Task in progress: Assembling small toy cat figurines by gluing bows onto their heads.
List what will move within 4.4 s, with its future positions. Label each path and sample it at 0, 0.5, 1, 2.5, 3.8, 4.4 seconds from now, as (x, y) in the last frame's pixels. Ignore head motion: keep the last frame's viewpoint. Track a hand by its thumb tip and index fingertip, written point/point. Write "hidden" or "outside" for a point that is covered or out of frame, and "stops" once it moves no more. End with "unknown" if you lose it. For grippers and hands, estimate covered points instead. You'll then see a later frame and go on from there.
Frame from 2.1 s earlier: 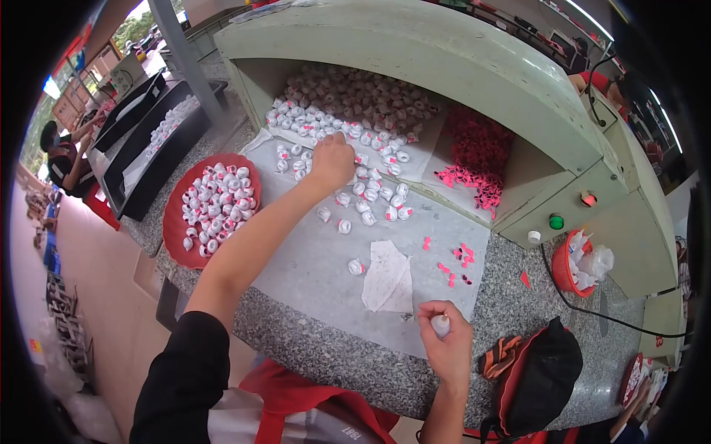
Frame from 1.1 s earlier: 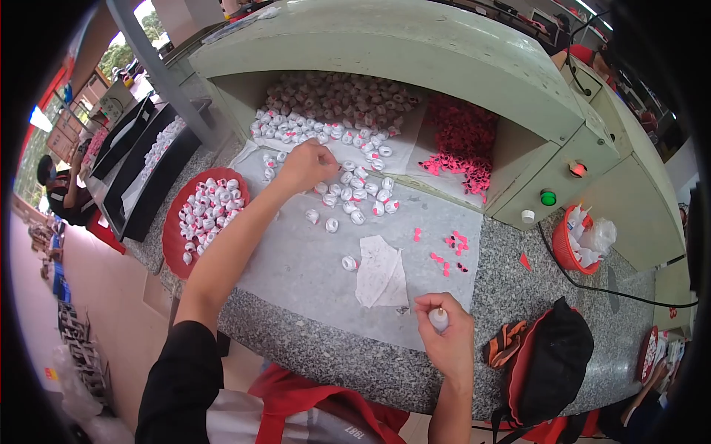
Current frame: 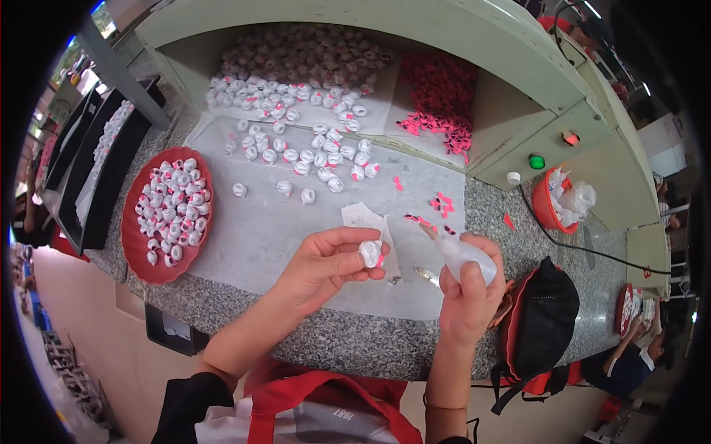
translucent glue bottle: (467, 260) (427, 320) (418, 320) (479, 319) (428, 309) (427, 320)
white toy cat head: (370, 253) (368, 248) (369, 250) (386, 268) (374, 254) (370, 253)
orange and black cloth: (505, 300) (505, 300) (505, 300) (497, 298) (500, 279) (500, 279)
left hand: (356, 258)/(373, 228) (365, 262)/(364, 230) (365, 265)/(364, 231) (381, 283)/(384, 249) (371, 271)/(375, 237) (365, 268)/(369, 236)
right hand: (459, 262)/(458, 238) (405, 311)/(430, 293) (398, 309)/(420, 291) (481, 314)/(492, 308) (412, 311)/(427, 287) (413, 314)/(429, 294)

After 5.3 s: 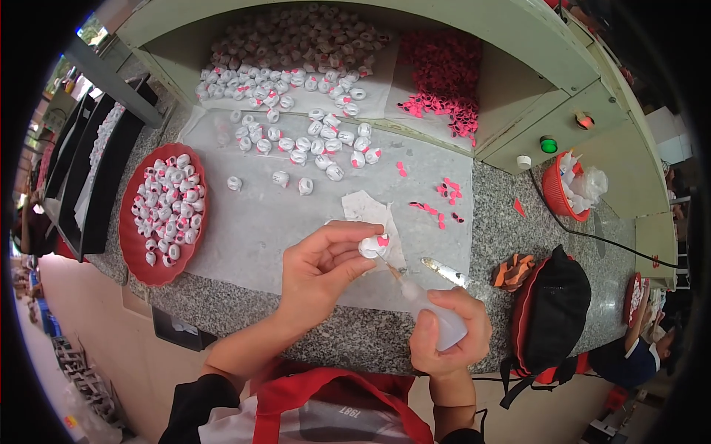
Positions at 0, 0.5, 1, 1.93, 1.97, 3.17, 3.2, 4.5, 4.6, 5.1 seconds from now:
translucent glue bottle: (437, 317) (439, 319) (439, 321) (420, 200) (428, 204) (430, 277) (429, 277) (433, 264) (431, 265) (418, 270)
white toy cat head: (373, 246) (375, 249) (374, 245) (353, 222) (354, 224) (386, 255) (385, 255) (390, 258) (389, 258) (376, 269)
left hand: (370, 264)/(370, 230) (372, 265)/(375, 230) (368, 261)/(372, 229) (354, 241)/(354, 208) (354, 241)/(354, 209) (378, 262)/(386, 241) (377, 261)/(386, 241) (380, 268)/(381, 244) (379, 267)/(383, 244) (365, 277)/(367, 262)
right hand: (422, 308)/(440, 292) (425, 309)/(442, 293) (425, 311)/(442, 294) (422, 209)/(424, 193) (421, 213)/(424, 197) (393, 267)/(399, 247) (393, 267)/(398, 247) (394, 266)/(401, 251) (390, 265)/(397, 250) (377, 273)/(386, 264)

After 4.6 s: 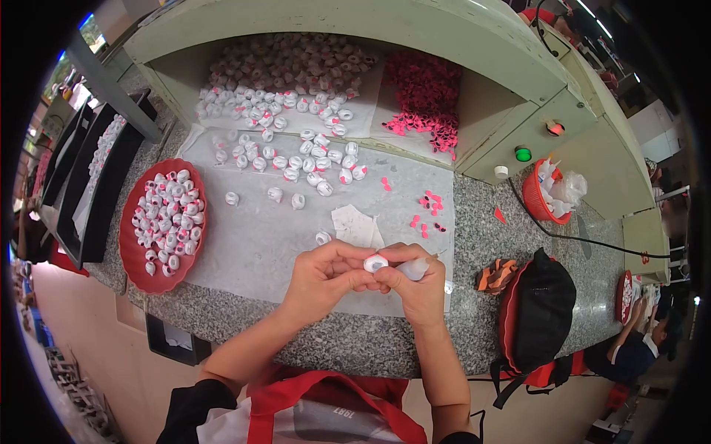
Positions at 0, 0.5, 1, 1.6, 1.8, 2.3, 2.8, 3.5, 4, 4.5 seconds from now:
translucent glue bottle: (414, 269) (403, 273) (399, 265) (429, 300) (422, 310) (415, 311) (415, 312) (420, 314) stops
white toy cat head: (375, 263) (364, 274) (190, 206) hidden hidden hidden hidden hidden hidden hidden
white toy cat head: (298, 201) (298, 201) (298, 201) (362, 241) (362, 248) stops
left hand: (367, 271)/(369, 251) (354, 281)/(355, 267) (200, 217)/(194, 201) (363, 255)/(361, 222) (361, 260)/(360, 233) stops
right hand: (377, 270)/(383, 256) (365, 278)/(373, 269) (368, 264)/(382, 242) (418, 297)/(435, 272) (408, 305)/(421, 287) (398, 301)/(417, 286) (399, 302)/(412, 289) (403, 302)/(419, 288) stops

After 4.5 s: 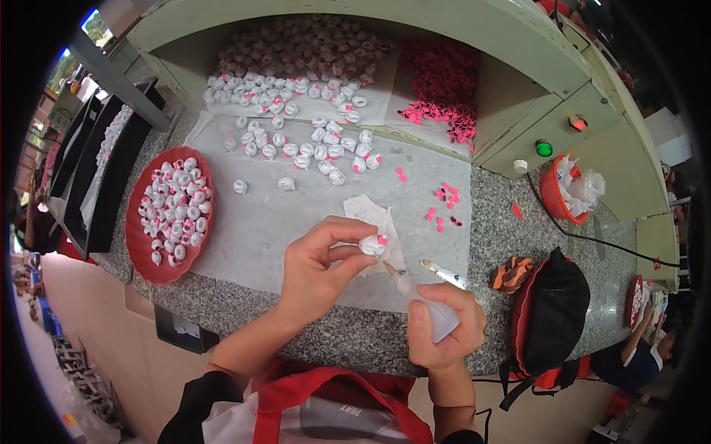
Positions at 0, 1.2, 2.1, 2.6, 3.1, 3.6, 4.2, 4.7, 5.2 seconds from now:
translucent glue bottle: (433, 312) (428, 266) (424, 268) (428, 263) (423, 258) (408, 252) (461, 270) (435, 311) (433, 313)
white toy cat head: (373, 244) (375, 248) (383, 251) (389, 256) (385, 252) (191, 197) hidden hidden hidden
white toy cat head: (287, 183) (287, 183) (287, 183) (287, 183) (287, 183) (287, 183) (355, 225) (367, 241) (371, 245)
small pink bow: (430, 213) (379, 258) (389, 254) hidden hidden hidden hidden hidden hidden
left hand: (368, 258)/(369, 229) (374, 258)/(379, 237) (376, 260)/(382, 237) (376, 258)/(379, 238) (377, 262)/(377, 242) (210, 206)/(202, 187) (341, 208)/(367, 201) (368, 257)/(370, 221) (367, 260)/(370, 225)
right hand: (417, 299)/(430, 286) (393, 258)/(410, 253) (392, 263)/(397, 251) (393, 265)/(401, 250) (391, 257)/(398, 243) (380, 255)/(393, 240) (462, 264)/(471, 242) (413, 303)/(436, 283) (412, 302)/(433, 283)

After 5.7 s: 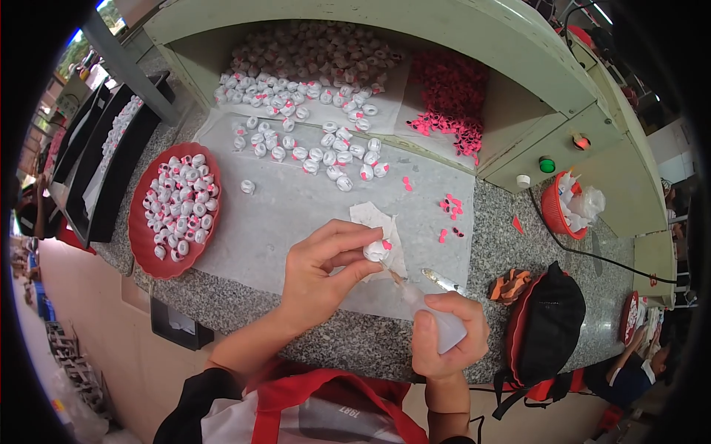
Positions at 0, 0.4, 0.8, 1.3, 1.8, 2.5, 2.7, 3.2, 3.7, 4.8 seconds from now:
translucent glue bottle: (439, 322) (443, 323) (445, 322) (442, 323) (470, 238) (435, 283) (434, 282) (434, 284) (443, 282) (428, 274)
white toy cat head: (377, 250) (378, 251) (377, 250) (381, 255) (379, 244) (385, 252) (390, 256) (389, 259) (399, 272) hidden
small pink bow: (442, 235) (442, 235) (442, 235) (442, 235) (442, 235) (386, 263) (398, 259) (396, 260) hidden hidden
left hand: (370, 264)/(378, 232) (372, 268)/(378, 229) (370, 268)/(375, 228) (376, 273)/(383, 235) (374, 264)/(378, 226) (378, 264)/(385, 234) (381, 270)/(391, 242) (384, 267)/(392, 243) (385, 280)/(393, 259) (257, 227)/(257, 213)
right hand: (417, 311)/(436, 296) (422, 313)/(441, 297) (427, 308)/(446, 295) (423, 311)/(442, 297) (453, 239)/(457, 230) (399, 267)/(407, 262) (399, 268)/(408, 262) (400, 271)/(405, 257) (399, 285)/(412, 265) (401, 273)/(414, 254)

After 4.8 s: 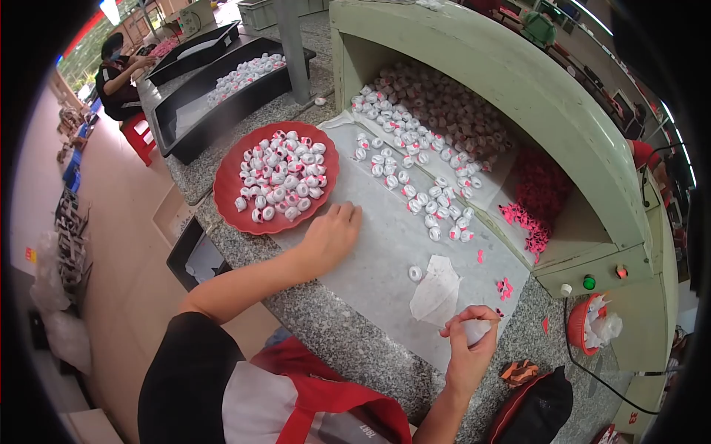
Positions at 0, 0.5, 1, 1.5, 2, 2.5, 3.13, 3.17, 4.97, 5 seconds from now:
translucent glue bottle: (474, 331) (476, 329) (484, 330) (499, 346) (490, 365) (477, 367) (478, 369) (478, 369) (477, 343) (476, 342)
white toy cat head: (320, 101) (328, 103) (301, 146) hidden hidden hidden hidden hidden hidden hidden
small dark pink bow: (499, 313) (499, 313) (499, 313) (499, 313) (499, 313) (499, 313) (499, 313) (499, 313) (452, 315) (453, 314)
left hand: (345, 232)/(351, 220) (328, 109)/(332, 100) (309, 160)/(322, 133) (445, 297)/(463, 291) (446, 305)/(460, 281) (443, 313)/(458, 288) (441, 311)/(456, 288) (441, 311)/(456, 287) (444, 314)/(457, 292) (444, 315)/(457, 293)
right hand: (455, 322)/(470, 312) (457, 319)/(465, 310) (467, 321)/(481, 308) (495, 344)/(509, 328) (485, 362)/(501, 349) (469, 358)/(483, 350) (468, 358)/(481, 352) (468, 357)/(481, 351) (456, 323)/(459, 318) (454, 323)/(458, 319)

